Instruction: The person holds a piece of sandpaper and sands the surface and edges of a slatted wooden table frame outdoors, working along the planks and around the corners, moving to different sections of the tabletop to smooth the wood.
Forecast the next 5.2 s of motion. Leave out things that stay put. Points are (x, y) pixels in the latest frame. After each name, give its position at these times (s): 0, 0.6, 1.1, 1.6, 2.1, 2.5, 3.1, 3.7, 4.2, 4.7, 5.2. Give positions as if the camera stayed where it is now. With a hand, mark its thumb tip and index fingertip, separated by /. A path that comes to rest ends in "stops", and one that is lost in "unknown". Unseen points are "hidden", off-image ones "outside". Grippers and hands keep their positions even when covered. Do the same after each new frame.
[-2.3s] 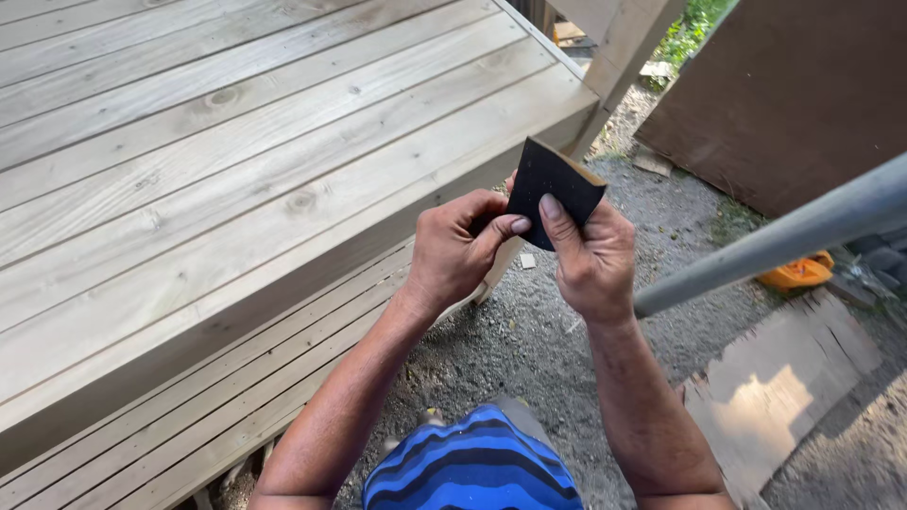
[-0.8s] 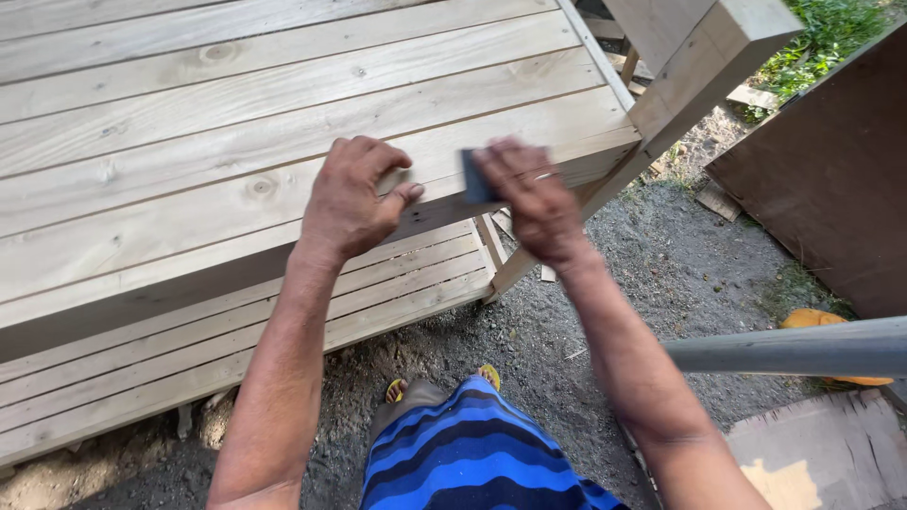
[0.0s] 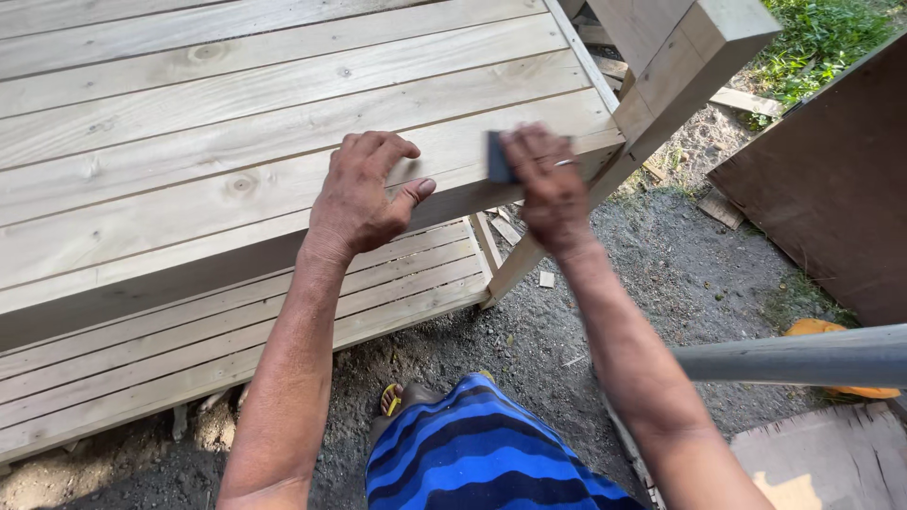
folded black sandpaper: (516, 156) (516, 189) (476, 164) (445, 165) (524, 146) (579, 146) (569, 150) (713, 58) (725, 3) (736, 18) (732, 12)
left hand: (431, 183)/(415, 154) (514, 187)/(494, 155) (470, 168)/(451, 135) (409, 155)/(402, 141) (435, 183)/(419, 151) (580, 162)/(569, 134) (542, 129)/(535, 125) (597, 88)/(600, 89) (685, 123)/(670, 75) (696, 147)/(672, 73) (703, 144)/(670, 76)
right hand: (537, 166)/(504, 133) (539, 205)/(521, 169) (492, 178)/(475, 129) (436, 191)/(433, 138) (510, 170)/(511, 124) (578, 162)/(580, 118) (558, 178)/(558, 131) (713, 81)/(720, 23) (734, 31)/outside (738, 30)/outside (746, 38)/outside

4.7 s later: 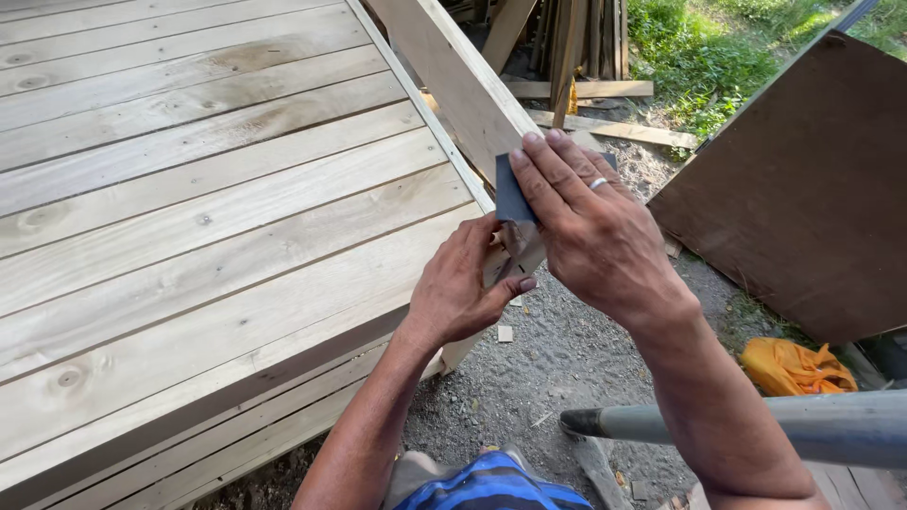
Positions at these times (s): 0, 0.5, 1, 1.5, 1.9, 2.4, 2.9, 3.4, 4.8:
folded black sandpaper: (527, 187) (525, 180) (584, 155) (590, 113) (605, 140) (594, 130) (597, 142) (594, 144) (615, 104)
left hand: (535, 286)/(502, 213) (542, 281)/(503, 213) (553, 254)/(516, 180) (549, 248)/(519, 185) (552, 249)/(521, 183) (548, 251)/(521, 186) (548, 249)/(522, 186) (549, 250)/(520, 187) (547, 176)/(527, 158)
right hand: (532, 197)/(510, 144) (542, 201)/(523, 150) (576, 161)/(560, 117) (609, 149)/(585, 185) (607, 145)/(572, 152) (603, 146)/(573, 171) (600, 162)/(588, 121) (600, 164)/(576, 130) (619, 108)/(571, 117)

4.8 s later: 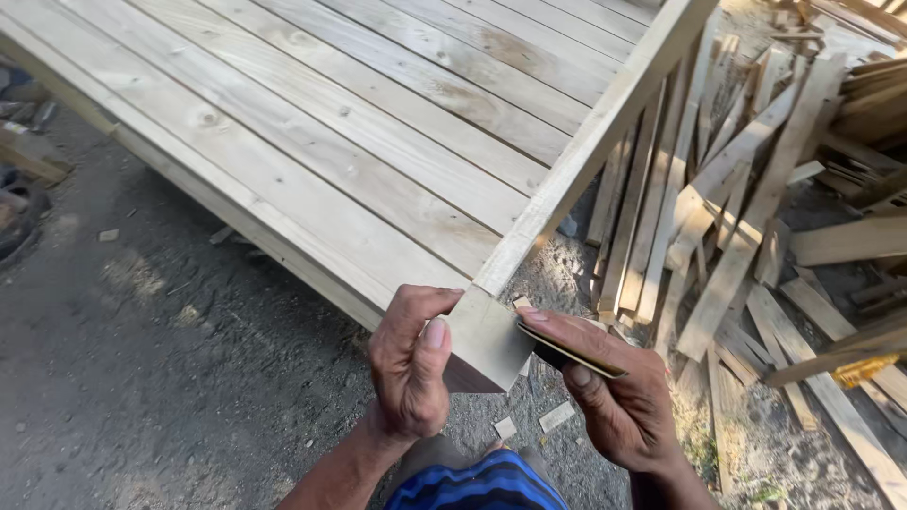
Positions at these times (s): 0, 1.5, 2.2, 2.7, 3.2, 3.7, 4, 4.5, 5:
folded black sandpaper: (567, 353) (495, 349) (521, 361) (504, 345) (487, 346) (489, 346) (470, 344) (506, 357) (613, 387)
left hand: (430, 322)/(457, 297) (421, 318)/(449, 299) (425, 318)/(451, 296) (423, 320)/(445, 299) (425, 323)/(441, 299) (266, 370)/(380, 210) outside/(148, 44) outside outside
right hand: (555, 358)/(522, 313) (521, 367)/(500, 322) (533, 367)/(507, 322) (520, 358)/(497, 315) (504, 358)/(491, 315) (482, 356)/(482, 312) (465, 348)/(471, 305) (508, 356)/(502, 319) (596, 392)/(606, 346)

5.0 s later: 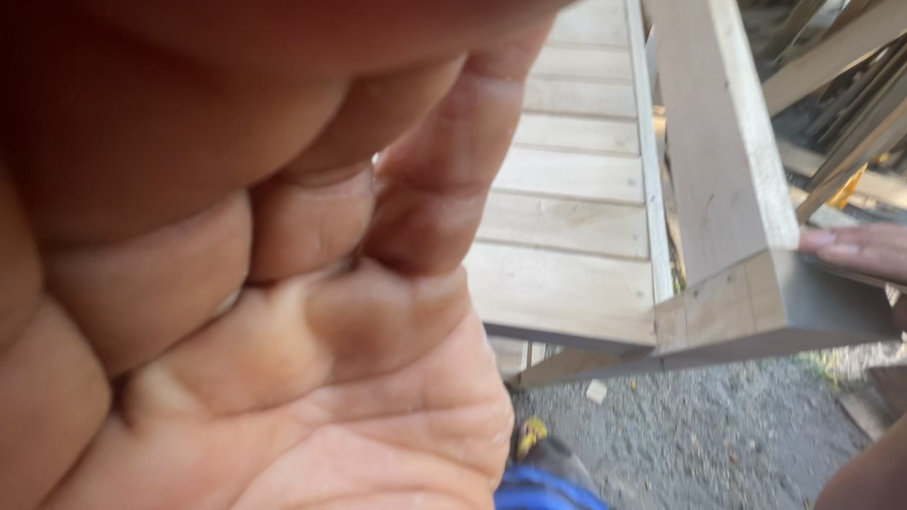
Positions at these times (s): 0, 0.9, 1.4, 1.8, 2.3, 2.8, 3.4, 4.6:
folded black sandpaper: (857, 276) (573, 317) (349, 280) (529, 316) (425, 304) (248, 274) (220, 256) (319, 284)
left hand: outside (513, 277)/(511, 261) (305, 257)/(315, 244) (316, 277)/(321, 251) (296, 272)/(305, 250) (196, 255)/(207, 226) (158, 215)/(166, 174) (228, 250)/(243, 199)
right hand: (839, 290)/(817, 241) (600, 341)/(592, 287) (346, 301)/(340, 253) (518, 316)/(516, 278) (444, 321)/(411, 285) (245, 297)/(219, 261) (215, 282)/(206, 236) (306, 296)/(307, 256)

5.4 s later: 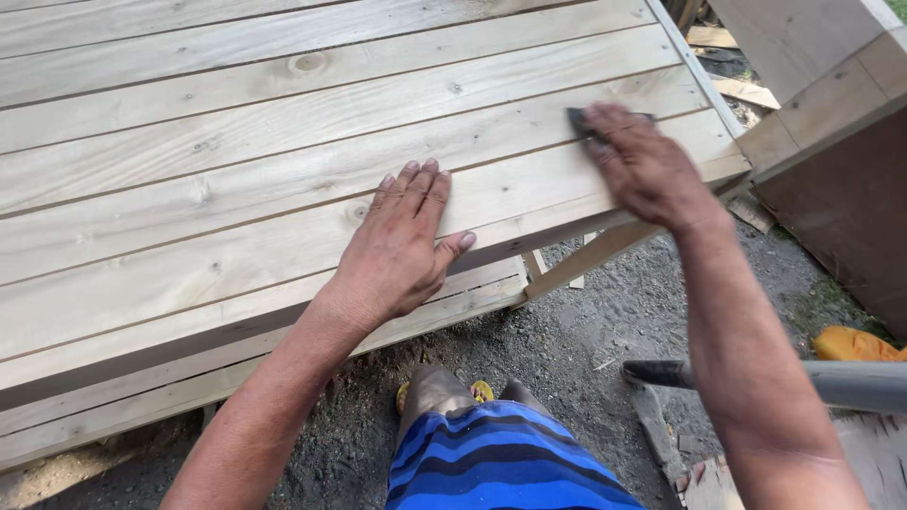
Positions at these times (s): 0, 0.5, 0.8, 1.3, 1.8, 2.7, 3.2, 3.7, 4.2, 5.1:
folded black sandpaper: (595, 125) (585, 97) (520, 119) (523, 120) (549, 111) (641, 94) (598, 108) (537, 162) (583, 171) (631, 152)
left hand: (471, 234)/(442, 172) (518, 261)/(458, 167) (524, 261)/(465, 171) (526, 262)/(467, 167) (525, 267)/(472, 175) (543, 264)/(492, 167) (543, 262)/(487, 166) (542, 265)/(489, 166) (541, 266)/(484, 162) (539, 264)/(480, 161)
right hand: (584, 145)/(575, 111) (577, 119)/(568, 87) (528, 143)/(511, 114) (531, 140)/(520, 110) (545, 119)/(529, 103) (630, 99)/(611, 85) (600, 105)/(590, 100) (563, 154)/(544, 147) (615, 164)/(592, 153) (633, 154)/(614, 142)

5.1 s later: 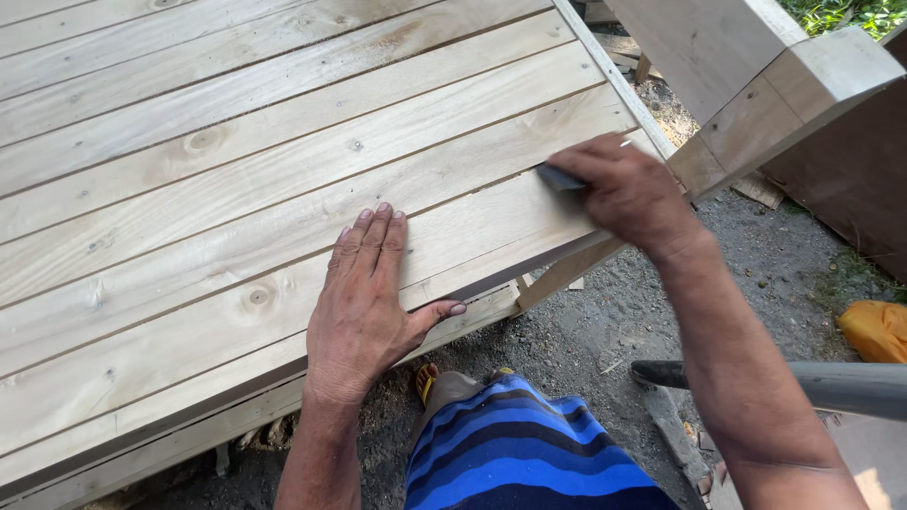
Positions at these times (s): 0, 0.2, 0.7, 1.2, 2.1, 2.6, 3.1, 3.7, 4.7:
folded black sandpaper: (565, 176) (586, 163) (402, 231) (363, 241) (390, 234) (404, 226) (376, 234) (329, 236) (295, 186)
left hand: (468, 312)/(395, 211) (467, 316)/(395, 213) (439, 310)/(347, 223) (364, 348)/(272, 250) (256, 393)/(154, 292) (286, 386)/(187, 281) (288, 382)/(180, 286) (289, 387)/(183, 286) (314, 370)/(256, 244)
right hand: (567, 178)/(546, 167) (601, 166)/(583, 147) (425, 228)/(396, 216) (391, 244)/(359, 232) (380, 231)/(369, 223) (400, 228)/(389, 219) (367, 240)/(360, 226) (321, 231)/(318, 228) (305, 188)/(279, 173)

